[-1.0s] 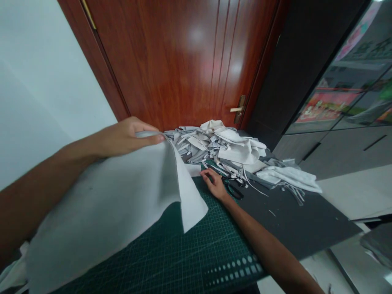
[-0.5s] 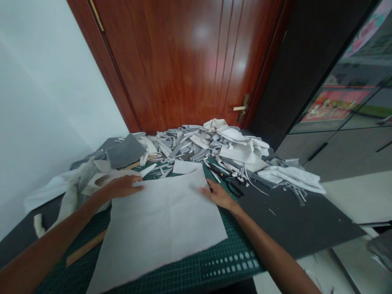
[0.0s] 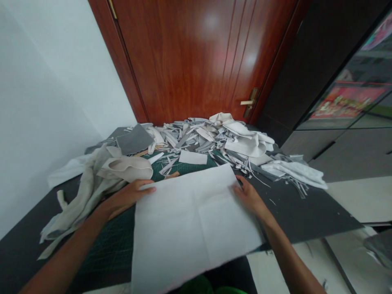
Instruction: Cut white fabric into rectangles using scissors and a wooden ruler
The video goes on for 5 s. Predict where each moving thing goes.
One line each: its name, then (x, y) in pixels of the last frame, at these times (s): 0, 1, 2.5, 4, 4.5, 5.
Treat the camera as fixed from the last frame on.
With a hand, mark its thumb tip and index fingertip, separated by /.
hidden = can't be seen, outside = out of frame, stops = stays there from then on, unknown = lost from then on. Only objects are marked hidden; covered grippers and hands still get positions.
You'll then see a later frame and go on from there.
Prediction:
large white fabric sheet: (193, 220) (188, 216) (173, 221) stops
wooden ruler: (173, 176) (137, 188) (203, 207) (188, 203) stops
left hand: (157, 188)/(154, 186) (141, 185)/(140, 184) (202, 210)/(203, 207) (182, 206)/(189, 200) stops
right hand: (232, 186)/(231, 178) (221, 195)/(214, 191) (235, 195)/(228, 196) (220, 199)/(218, 196) (210, 171)/(211, 171) (214, 170)/(213, 171)

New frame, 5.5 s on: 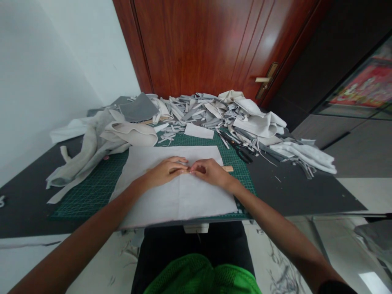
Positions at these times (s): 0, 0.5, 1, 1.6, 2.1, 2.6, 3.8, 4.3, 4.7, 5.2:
wooden ruler: (191, 170) (192, 170) (192, 170) (191, 169) (191, 170) (191, 170) (192, 170) (186, 168) (171, 170) (181, 183)
small pink tailor's chalk: (189, 171) (185, 173) (184, 173) (185, 171) (191, 171) (202, 172) (227, 170) (222, 182) (212, 191) (213, 192)
left hand: (185, 171)/(190, 170) (184, 170)/(188, 172) (183, 170)/(187, 173) (183, 170)/(188, 173) (185, 171)/(191, 170) (184, 171)/(191, 169) (184, 171)/(190, 168) (179, 172)/(181, 168) (174, 174)/(165, 177) (185, 182)/(172, 194)
right hand: (193, 171)/(192, 172) (185, 173)/(184, 174) (185, 174)/(184, 175) (185, 171)/(185, 173) (193, 173)/(191, 175) (204, 172)/(203, 176) (229, 171)/(225, 172) (223, 185)/(221, 186) (212, 194)/(210, 195) (214, 194)/(212, 195)

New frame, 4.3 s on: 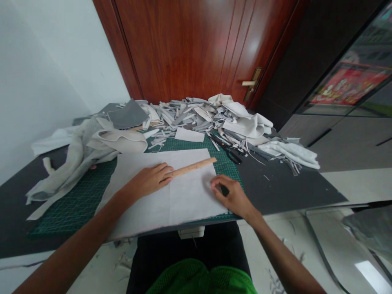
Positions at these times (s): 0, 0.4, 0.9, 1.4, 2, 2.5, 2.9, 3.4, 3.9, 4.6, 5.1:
wooden ruler: (177, 173) (162, 176) (172, 189) (171, 195) (171, 191) (171, 192) (173, 192) stops
small pink tailor's chalk: (212, 185) (202, 195) (203, 195) (204, 195) (204, 195) (203, 195) (204, 195) (203, 195) (182, 185) (178, 179) hidden
left hand: (170, 177)/(172, 173) (165, 180)/(156, 184) (177, 188)/(163, 201) (176, 198)/(157, 206) (178, 194)/(159, 204) (178, 194)/(160, 206) (176, 196)/(159, 207) (173, 193)/(179, 171) (174, 194)/(180, 172) stops
right hand: (213, 188)/(211, 189) (203, 197)/(201, 198) (204, 197)/(202, 198) (205, 198)/(203, 199) (204, 198)/(203, 200) (205, 198)/(203, 199) (205, 198)/(203, 199) (205, 198)/(202, 198) (183, 185)/(181, 187) (179, 178)/(178, 182) (180, 174)/(182, 175)

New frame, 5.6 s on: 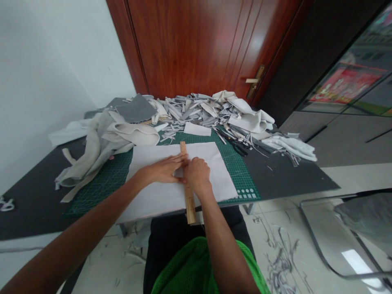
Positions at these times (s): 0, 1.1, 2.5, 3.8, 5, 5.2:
wooden ruler: (187, 180) (187, 179) (186, 179) (186, 177) (165, 184) (165, 184)
black scissors: (235, 145) (235, 145) (235, 145) (237, 144) (270, 210) (270, 219)
small pink tailor's chalk: hidden hidden (231, 150) (232, 158) stops
left hand: (185, 184)/(191, 161) (187, 182)/(190, 161) (188, 176)/(191, 166) (184, 177)/(190, 162) (183, 213)/(189, 195) (180, 213)/(187, 204)
right hand: (191, 163)/(192, 165) (197, 199)/(198, 200) (236, 149)/(234, 150) (241, 150)/(249, 145) (271, 240)/(257, 239) (276, 251)/(261, 246)

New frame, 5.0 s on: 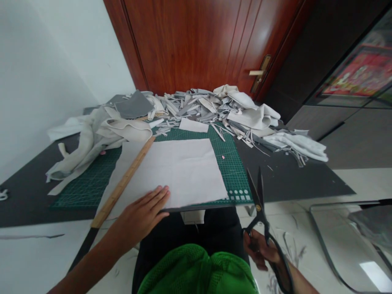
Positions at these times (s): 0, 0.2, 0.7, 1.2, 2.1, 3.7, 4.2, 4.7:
large white fabric sheet: (167, 174) (168, 177) (178, 171) (183, 171) (181, 172) (181, 172) stops
black scissors: (262, 216) (262, 227) (247, 235) (222, 218) (215, 211) hidden hidden hidden
left hand: (168, 213)/(176, 194) (163, 213)/(173, 203) (189, 193)/(193, 190) (199, 197)/(205, 197) (198, 200)/(206, 196) (199, 200)/(205, 197) (199, 200)/(205, 197) (199, 205)/(207, 200)
right hand: (260, 251)/(247, 247) (265, 264)/(252, 254) (251, 281)/(240, 281) (228, 254)/(221, 261) (224, 239)/(226, 259) unknown

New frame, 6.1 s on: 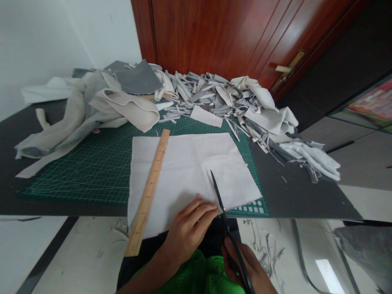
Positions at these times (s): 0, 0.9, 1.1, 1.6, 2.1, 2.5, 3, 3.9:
right hand: (223, 256)/(221, 263) (226, 235)/(231, 263) (225, 234)/(231, 262) (230, 233)/(223, 251) (230, 234)/(225, 254) (224, 223)/(219, 243) (224, 225)/(221, 243) (223, 229)/(219, 229)

